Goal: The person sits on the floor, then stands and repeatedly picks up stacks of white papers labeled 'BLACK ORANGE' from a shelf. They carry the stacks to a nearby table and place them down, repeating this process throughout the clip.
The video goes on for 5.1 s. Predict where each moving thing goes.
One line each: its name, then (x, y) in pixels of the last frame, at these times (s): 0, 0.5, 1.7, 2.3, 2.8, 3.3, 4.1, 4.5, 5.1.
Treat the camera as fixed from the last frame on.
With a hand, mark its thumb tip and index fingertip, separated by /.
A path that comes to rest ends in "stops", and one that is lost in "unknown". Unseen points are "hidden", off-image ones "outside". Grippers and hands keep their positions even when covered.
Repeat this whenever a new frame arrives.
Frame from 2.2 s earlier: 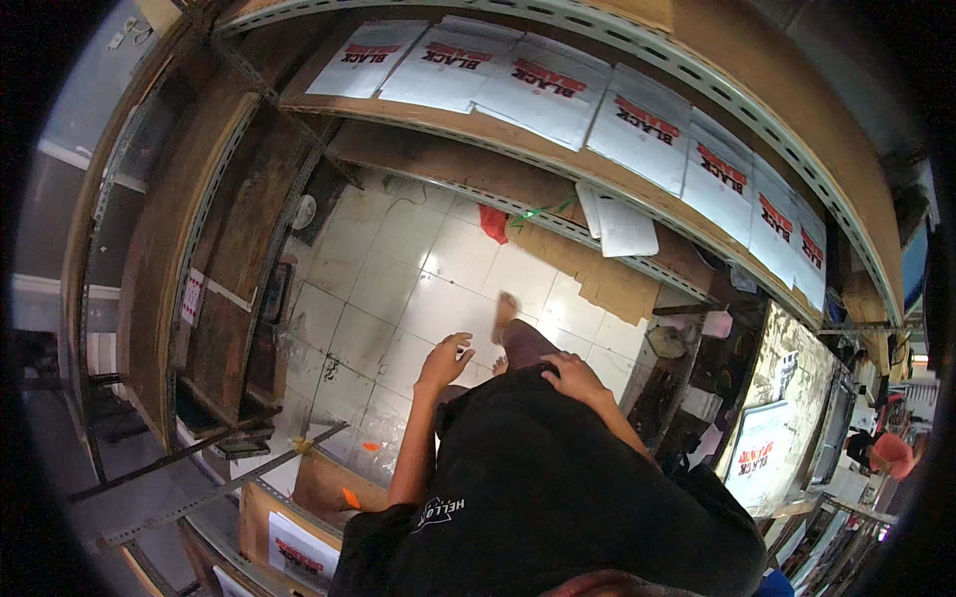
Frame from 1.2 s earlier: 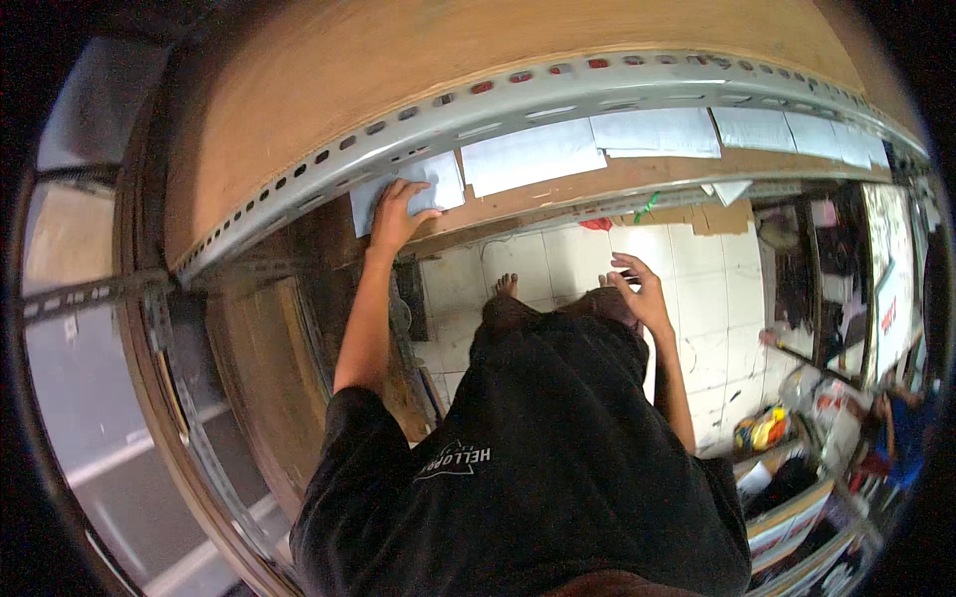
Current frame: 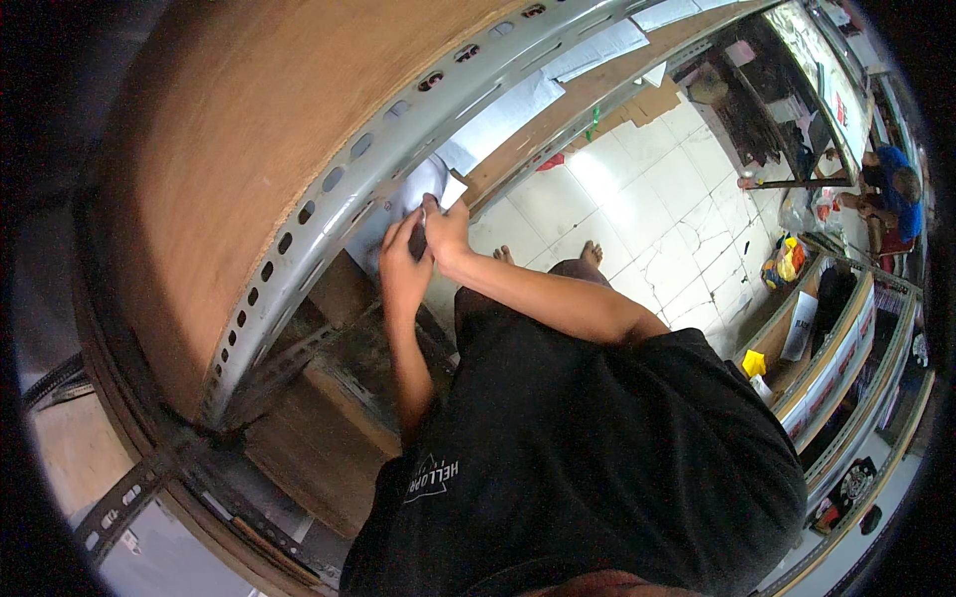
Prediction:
stack of white BLACK ORANGE sheets: (411, 201) (589, 206) (842, 140) (826, 118) (845, 118) stops
stack of white BLACK ORANGE sheets: (497, 122) (497, 122) (497, 122) (497, 122) (497, 122) (497, 122) (478, 114) (472, 96) (609, 166)
left hand: (427, 242)/(414, 213) (480, 246)/(492, 232) (834, 120)/(827, 114) (823, 118)/(813, 116) (801, 138)/(787, 133) (738, 195)/(722, 189) (479, 157)/(460, 138) (477, 139)/(467, 135) (513, 230)/(516, 226)
right hand: (422, 197)/(432, 188) (637, 177)/(630, 171) (874, 175)/(872, 177) (851, 132)/(853, 136) (826, 102)/(827, 96) (748, 138)/(742, 133) (687, 132)/(677, 128) (548, 154)/(540, 158) (662, 169)/(655, 155)

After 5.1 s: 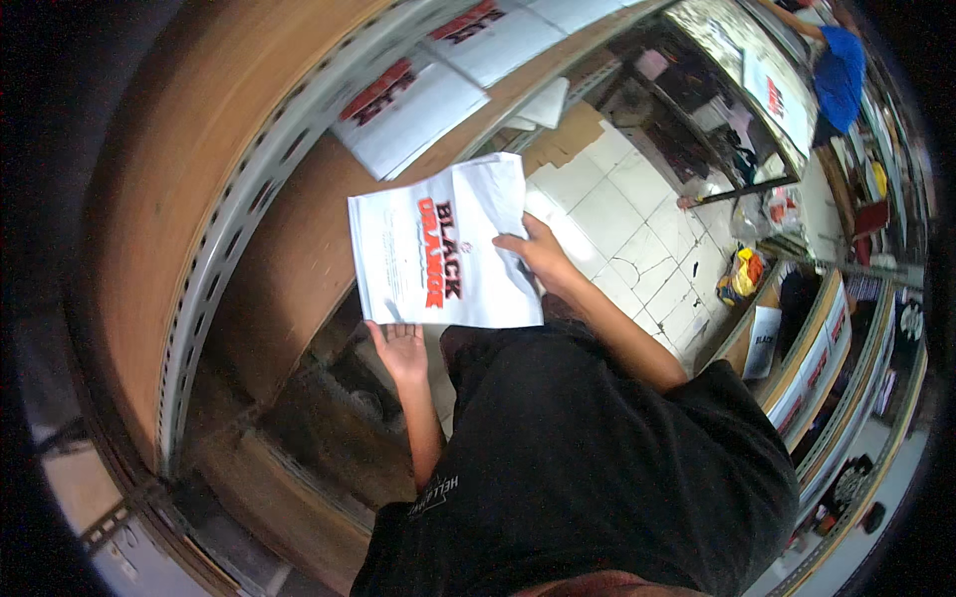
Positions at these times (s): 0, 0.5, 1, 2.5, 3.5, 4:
stack of white BLACK ORANGE sheets: (444, 249) (666, 210) (788, 140) (784, 92) stops
stack of white BLACK ORANGE sheets: (406, 112) (406, 112) (406, 112) (405, 87) (441, 95) (590, 105)
left hand: (371, 323)/(391, 311) (626, 169)/(615, 159) (753, 109)/(746, 104) (459, 113)/(438, 106) (481, 140)/(437, 124) (508, 174)/(507, 174)
right hand: (496, 241)/(499, 223) (695, 241)/(695, 236) (806, 187)/(807, 189) (726, 113)/(726, 107) (465, 127)/(462, 129) (637, 96)/(627, 89)

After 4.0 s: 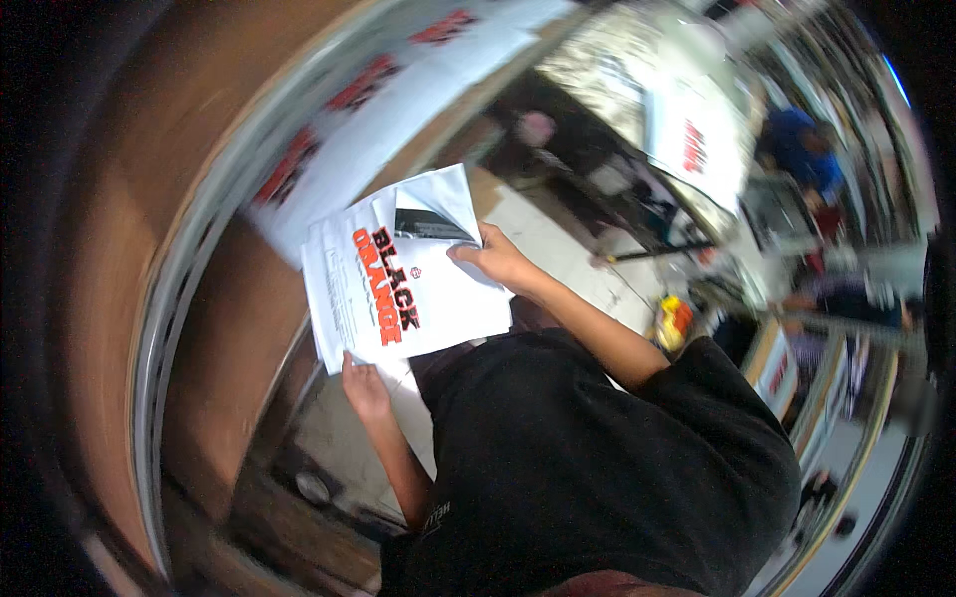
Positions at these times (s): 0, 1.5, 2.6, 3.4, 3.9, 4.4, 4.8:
stack of white BLACK ORANGE sheets: (400, 276) (701, 141) (688, 138) (688, 138) (688, 138) hidden hidden
stack of white BLACK ORANGE sheets: (306, 182) (306, 182) (319, 194) (350, 221) (456, 212) (680, 154) (678, 152)
left hand: (341, 355)/(349, 343) (424, 190)/(410, 182) (327, 223)/(318, 205) (314, 302)/(335, 303) (401, 247)/(395, 244) (643, 163)/(634, 166) (653, 179)/(642, 182)
right hand: (454, 251)/(448, 236) (696, 192)/(706, 185) (400, 244)/(395, 235) (400, 222)/(401, 220) (529, 220)/(536, 217) (718, 187)/(721, 186) (709, 175)/(721, 169)

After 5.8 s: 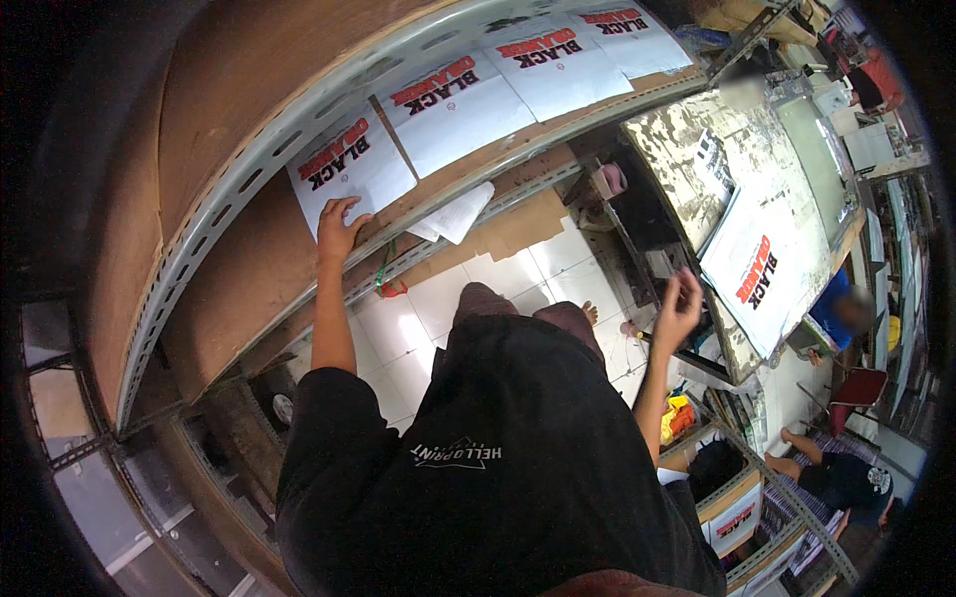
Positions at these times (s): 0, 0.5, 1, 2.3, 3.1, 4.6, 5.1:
stack of white BLACK ORANGE sheets: (348, 169) (364, 192) (554, 217) (758, 268) (764, 262) (764, 262) hidden
stack of white BLACK ORANGE sheets: (453, 104) (453, 104) (453, 104) (471, 95) (462, 108) (538, 145) (763, 264)
left hand: (369, 215)/(358, 201) (397, 239)/(389, 230) (434, 242)/(454, 236) (516, 160)/(504, 145) (460, 149)/(459, 138) (452, 194)/(463, 208) (691, 256)/(686, 244)
right hand: (671, 279)/(680, 270) (390, 216)/(404, 214) (601, 216)/(611, 204) (765, 320)/(777, 318) (528, 174)/(527, 164) (565, 156)/(577, 151) (783, 308)/(791, 302)

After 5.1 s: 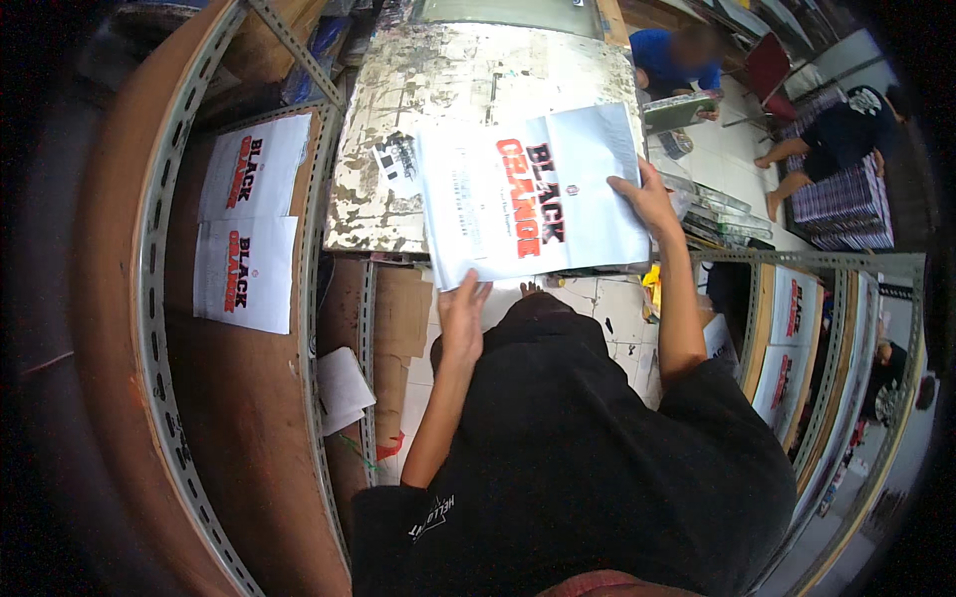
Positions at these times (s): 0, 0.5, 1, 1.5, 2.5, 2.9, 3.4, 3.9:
stack of white BLACK ORANGE sheets: (530, 194) (546, 184) (534, 180) (513, 186) hidden hidden hidden hidden
stack of white BLACK ORANGE sheets: (245, 272) (245, 272) (242, 269) (251, 269) (531, 188) (552, 180) stops
left hand: (469, 277)/(460, 264) (505, 261)/(481, 256) (295, 304)/(273, 301) (279, 304)/(273, 300) (462, 266)/(447, 249) (473, 273)/(465, 272) (434, 285)/(429, 291) (435, 278)/(430, 289)
right hand: (606, 181)/(611, 159) (606, 164)/(618, 138) (587, 179)/(601, 148) (371, 265)/(368, 237) (597, 195)/(608, 174) (632, 178)/(646, 168) (646, 237)/(640, 230) (650, 232)/(649, 223)

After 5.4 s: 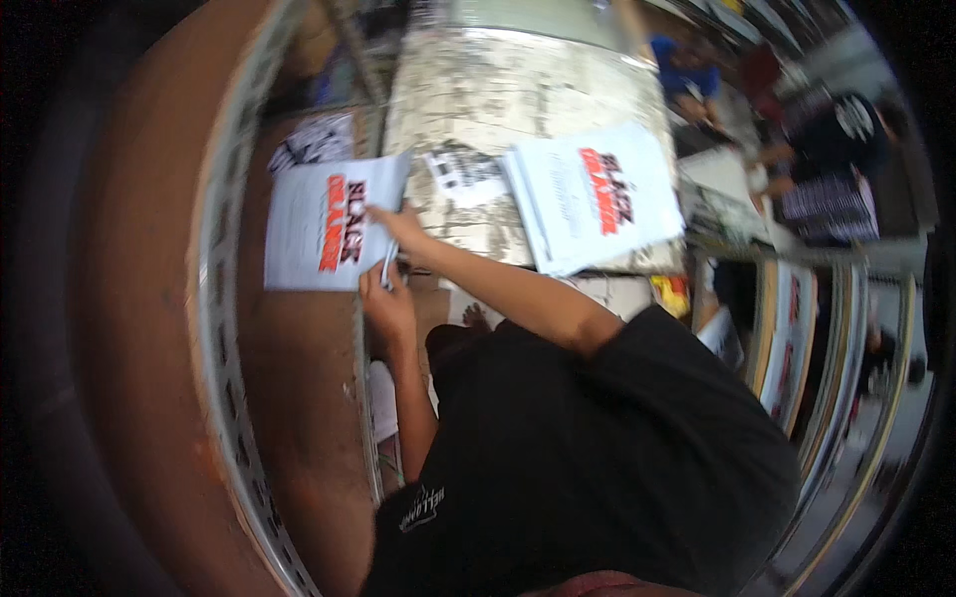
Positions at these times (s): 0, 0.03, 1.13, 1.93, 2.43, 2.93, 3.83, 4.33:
stack of white BLACK ORANGE sheets: (335, 222) (338, 222) (582, 204) hidden hidden hidden hidden hidden
pile of white BLACK ORANGE sheets: hidden hidden hidden (586, 194) (597, 189) (590, 160) (582, 201) (583, 221)
left hand: (386, 264)/(377, 259) (397, 269)/(387, 265) (537, 241)/(494, 243) (537, 209)/(525, 219) (550, 212)/(532, 209) (547, 209)/(527, 203) (524, 215)/(504, 217) (548, 201)/(540, 209)
right hand: (377, 209)/(390, 209) (377, 212)/(392, 206) (644, 176)/(663, 162) (638, 169)/(643, 167) (645, 170)/(646, 169) (642, 174)/(647, 161) (628, 180)/(627, 161) (600, 197)/(605, 188)

